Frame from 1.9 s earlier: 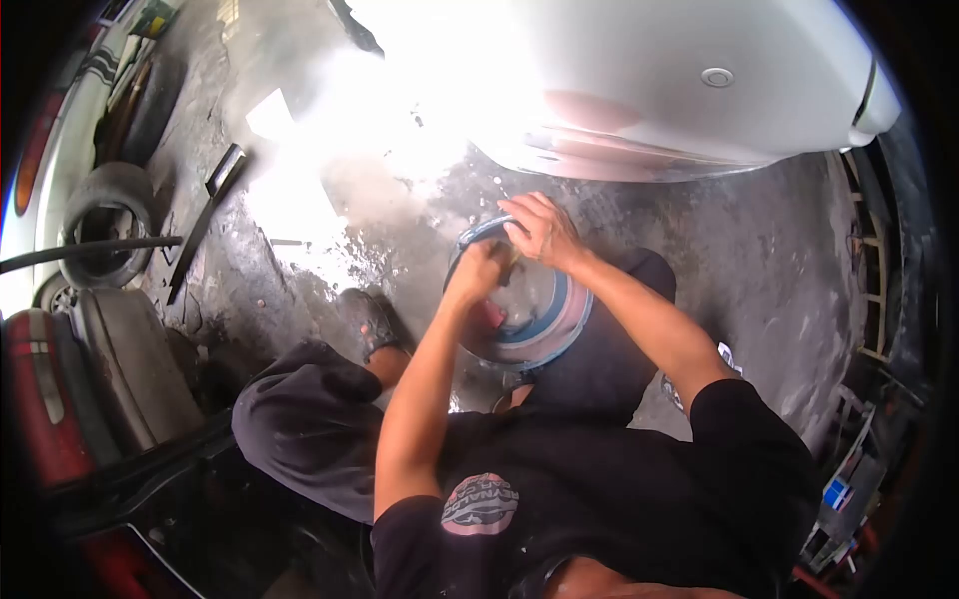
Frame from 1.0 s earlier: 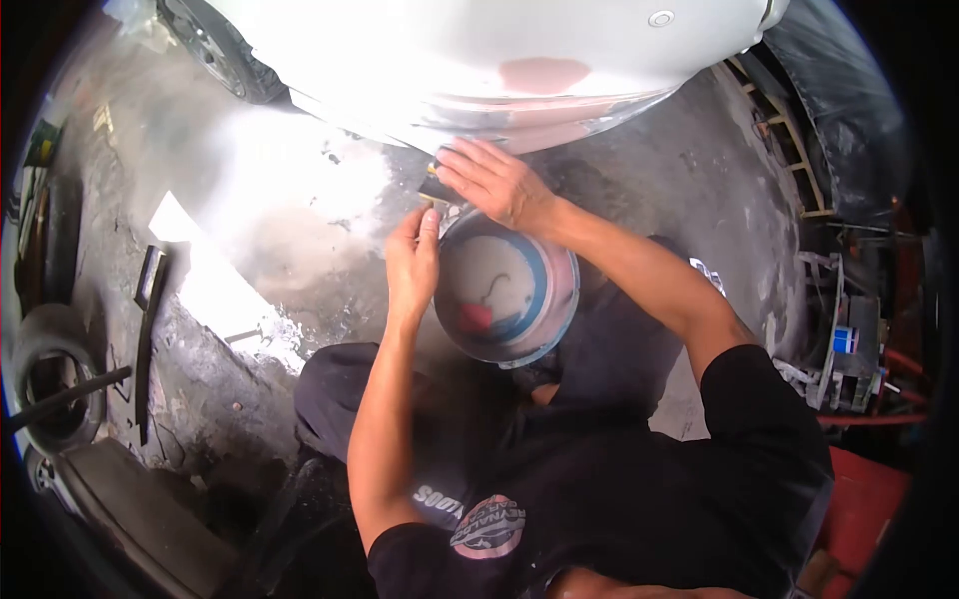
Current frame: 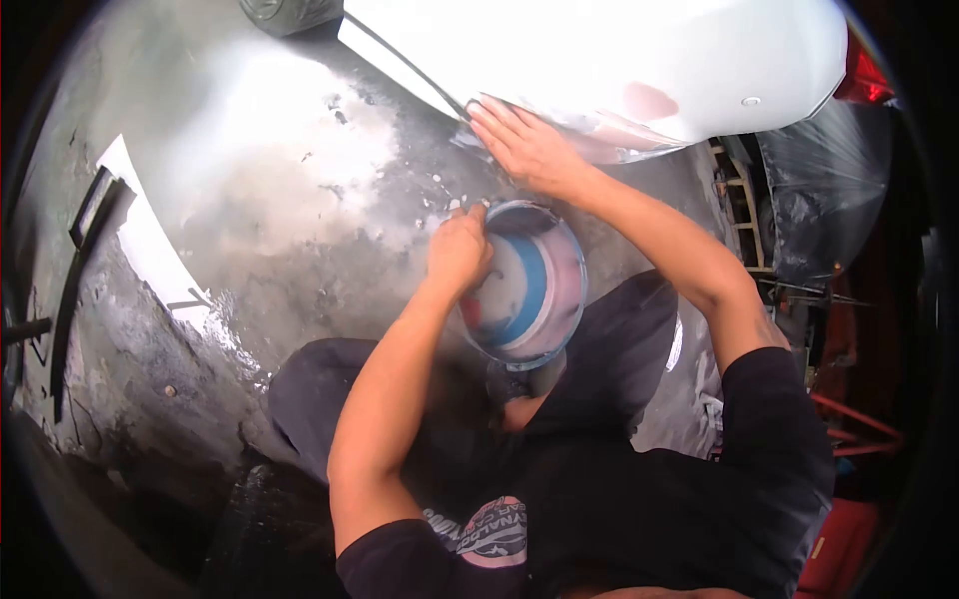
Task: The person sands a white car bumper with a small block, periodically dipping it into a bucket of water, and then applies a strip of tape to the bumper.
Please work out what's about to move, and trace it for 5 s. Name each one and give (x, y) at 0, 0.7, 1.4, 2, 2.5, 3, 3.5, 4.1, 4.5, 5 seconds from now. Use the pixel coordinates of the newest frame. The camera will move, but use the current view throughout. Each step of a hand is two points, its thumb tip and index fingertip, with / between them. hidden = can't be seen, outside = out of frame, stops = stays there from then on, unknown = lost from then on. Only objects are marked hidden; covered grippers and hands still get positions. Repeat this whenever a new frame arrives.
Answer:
yellow sanding block with black sandpaper: (479, 114) (452, 122) (464, 85) (432, 65) (452, 80) (399, 38) (411, 44) (397, 31) (384, 20) (364, 8)
left hand: (474, 230)/(478, 213) (444, 138)/(435, 106) (468, 108)/(444, 72) (449, 92)/(412, 60) (453, 102)/(423, 66) (416, 67)/(390, 43) (425, 63)/(397, 42) (400, 44)/(378, 29) (385, 33)/(369, 19) (377, 26)/(358, 12)
right hand: (504, 142)/(478, 115) (489, 158)/(481, 139) (531, 209)/(536, 211) (527, 212)/(534, 210) (525, 213)/(530, 208) stops

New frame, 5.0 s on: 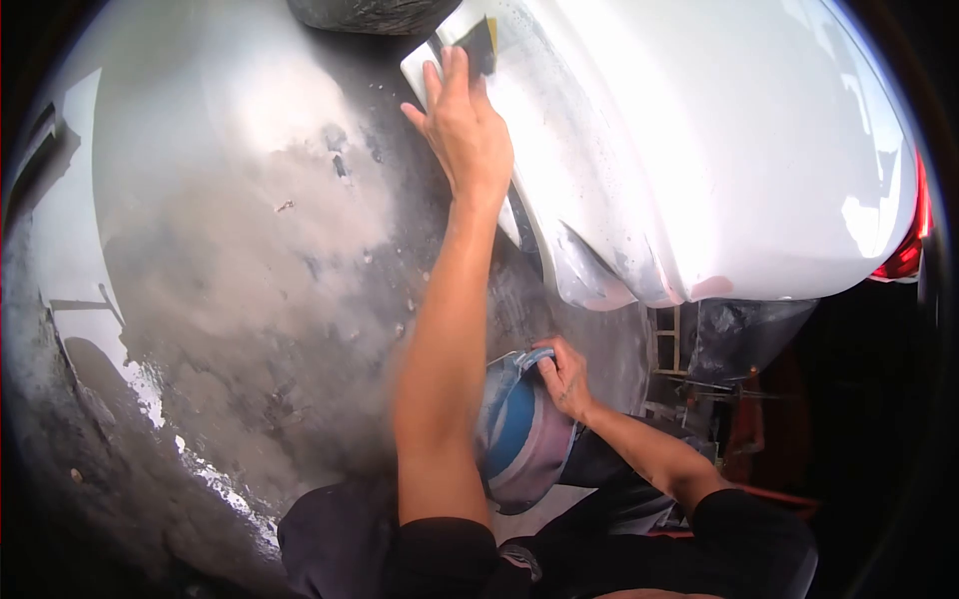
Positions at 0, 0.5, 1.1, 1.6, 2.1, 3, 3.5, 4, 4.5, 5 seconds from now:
yellow sanding block with black sandpaper: (477, 48) (461, 28) (462, 26) (485, 64) (473, 25) (495, 67) (480, 33) (483, 32) (465, 17) (462, 38)
left hand: (482, 81)/(463, 48) (464, 65)/(447, 36) (464, 58)/(445, 32) (482, 88)/(463, 55) (471, 53)/(456, 27) (482, 90)/(469, 56) (469, 64)/(460, 32) (484, 56)/(463, 32) (467, 48)/(452, 24) (480, 66)/(453, 42)

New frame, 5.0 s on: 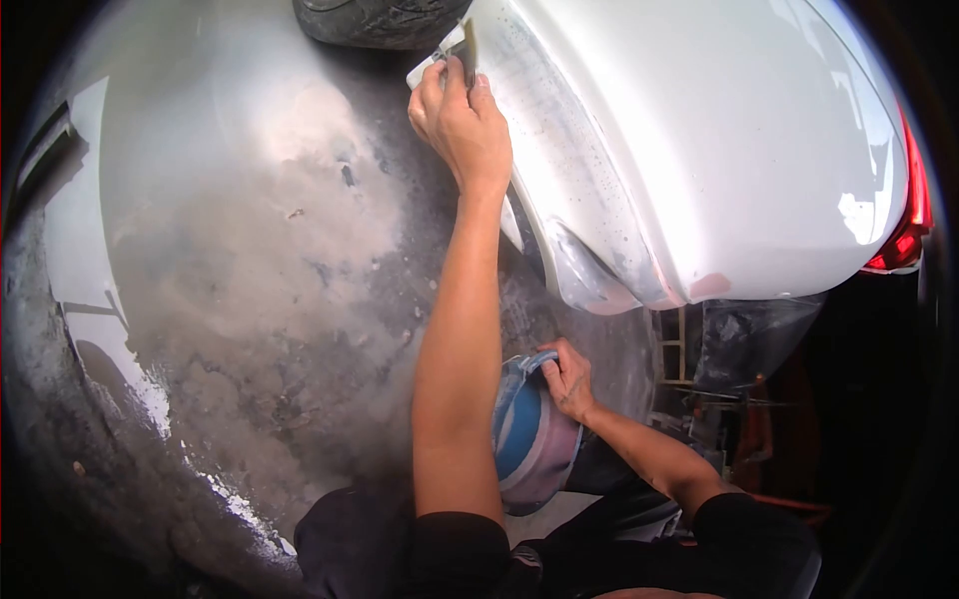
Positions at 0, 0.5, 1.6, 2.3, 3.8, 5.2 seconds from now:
yellow sanding block with black sandpaper: (465, 52) (455, 40) (463, 43) (466, 26) (553, 210) (523, 147)
left hand: (482, 78)/(457, 56) (473, 71)/(449, 49) (460, 68)/(450, 51) (454, 60)/(448, 45) (538, 239)/(531, 191) (513, 178)/(501, 128)

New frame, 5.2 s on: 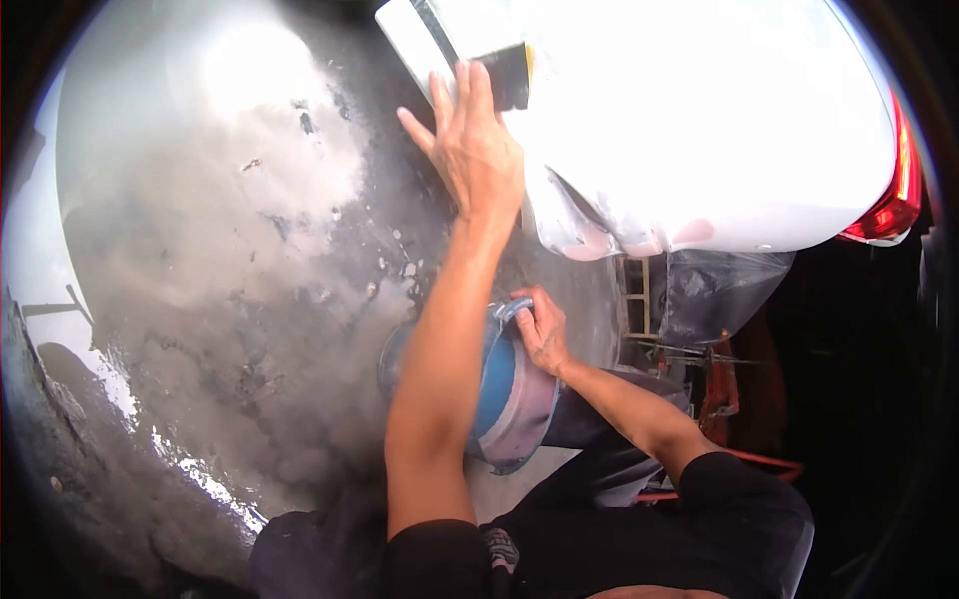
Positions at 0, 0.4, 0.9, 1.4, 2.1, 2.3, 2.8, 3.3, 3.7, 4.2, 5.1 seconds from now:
yellow sanding block with black sandpaper: (502, 79) (512, 102) (470, 17) (494, 55) (513, 91) (478, 25) (496, 59) (528, 125) (526, 134) (530, 110) (478, 117)
left hand: (490, 112)/(479, 60) (493, 128)/(480, 77) (458, 51)/(447, 9) (479, 84)/(467, 43) (498, 118)/(488, 72) (473, 59)/(459, 20) (489, 84)/(469, 48) (517, 150)/(501, 103) (510, 165)/(501, 107) (519, 145)/(509, 92) (441, 180)/(407, 141)
right hand: (520, 309)/(519, 297) (517, 304)/(517, 292) (517, 301)/(518, 290) (518, 305)/(517, 293) (517, 302)/(516, 291) (519, 301)/(520, 289) (519, 303)/(518, 291) (517, 302)/(517, 289) (516, 301)/(517, 289) (519, 301)/(518, 289) (508, 124)/(472, 88)

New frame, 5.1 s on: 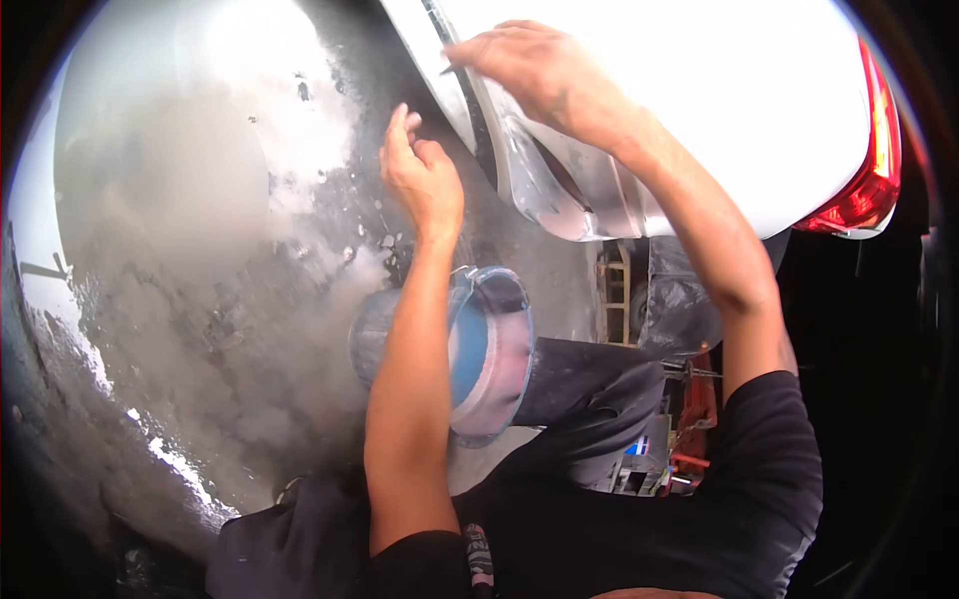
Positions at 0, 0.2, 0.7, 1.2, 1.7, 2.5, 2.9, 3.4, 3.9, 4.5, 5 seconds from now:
yellow sanding block with black sandpaper: (458, 63) (489, 88) (484, 78) (488, 105) (483, 90) (483, 61) (491, 93) (494, 130) (496, 131) (495, 161) (508, 170)
left hand: (423, 133)/(395, 96) (433, 156)/(427, 143) (450, 164)/(445, 153) (466, 158)/(469, 154) (478, 149)/(475, 148) (478, 142)/(471, 142) (474, 138)/(469, 134) (478, 138)/(475, 136) (483, 142)/(479, 140) (479, 140)/(477, 137) (482, 147)/(479, 146)
right hand: (483, 70)/(455, 39) (515, 122)/(492, 110) (512, 119)/(493, 110) (516, 131)/(498, 123) (511, 118)/(481, 108) (507, 112)/(490, 105) (512, 123)/(503, 114) (524, 165)/(507, 153) (531, 169)/(507, 156) (523, 200)/(506, 188) (537, 221)/(515, 205)

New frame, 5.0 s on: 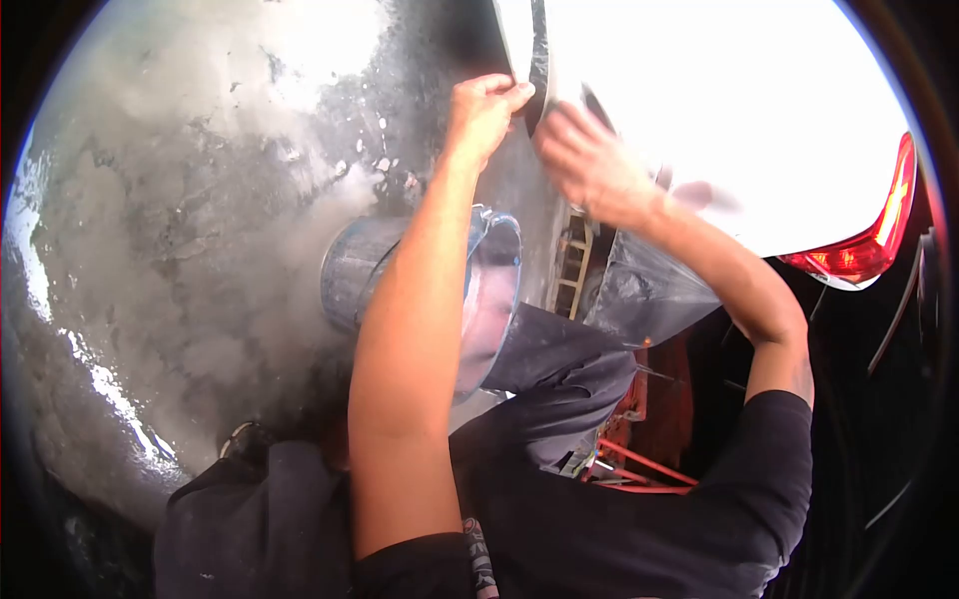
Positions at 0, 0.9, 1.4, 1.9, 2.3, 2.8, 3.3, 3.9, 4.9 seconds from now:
yellow sanding block with black sandpaper: (553, 120) (548, 120) (558, 61) (561, 44) (561, 52) (558, 27) (557, 51) (553, 100) (548, 106)
left hand: (530, 89)/(524, 88) (531, 80)/(526, 77) (527, 81)/(524, 81) (531, 77)/(528, 81) (538, 71)/(531, 87) (540, 62)/(531, 72) (539, 63)/(531, 69) (536, 63)/(534, 76) (527, 62)/(525, 75)
right hand: (570, 178)/(550, 156) (568, 167)/(545, 147) (580, 123)/(552, 91) (574, 82)/(562, 66) (575, 93)/(556, 71) (572, 62)/(558, 48) (574, 90)/(553, 72) (568, 145)/(554, 127) (566, 154)/(549, 133)

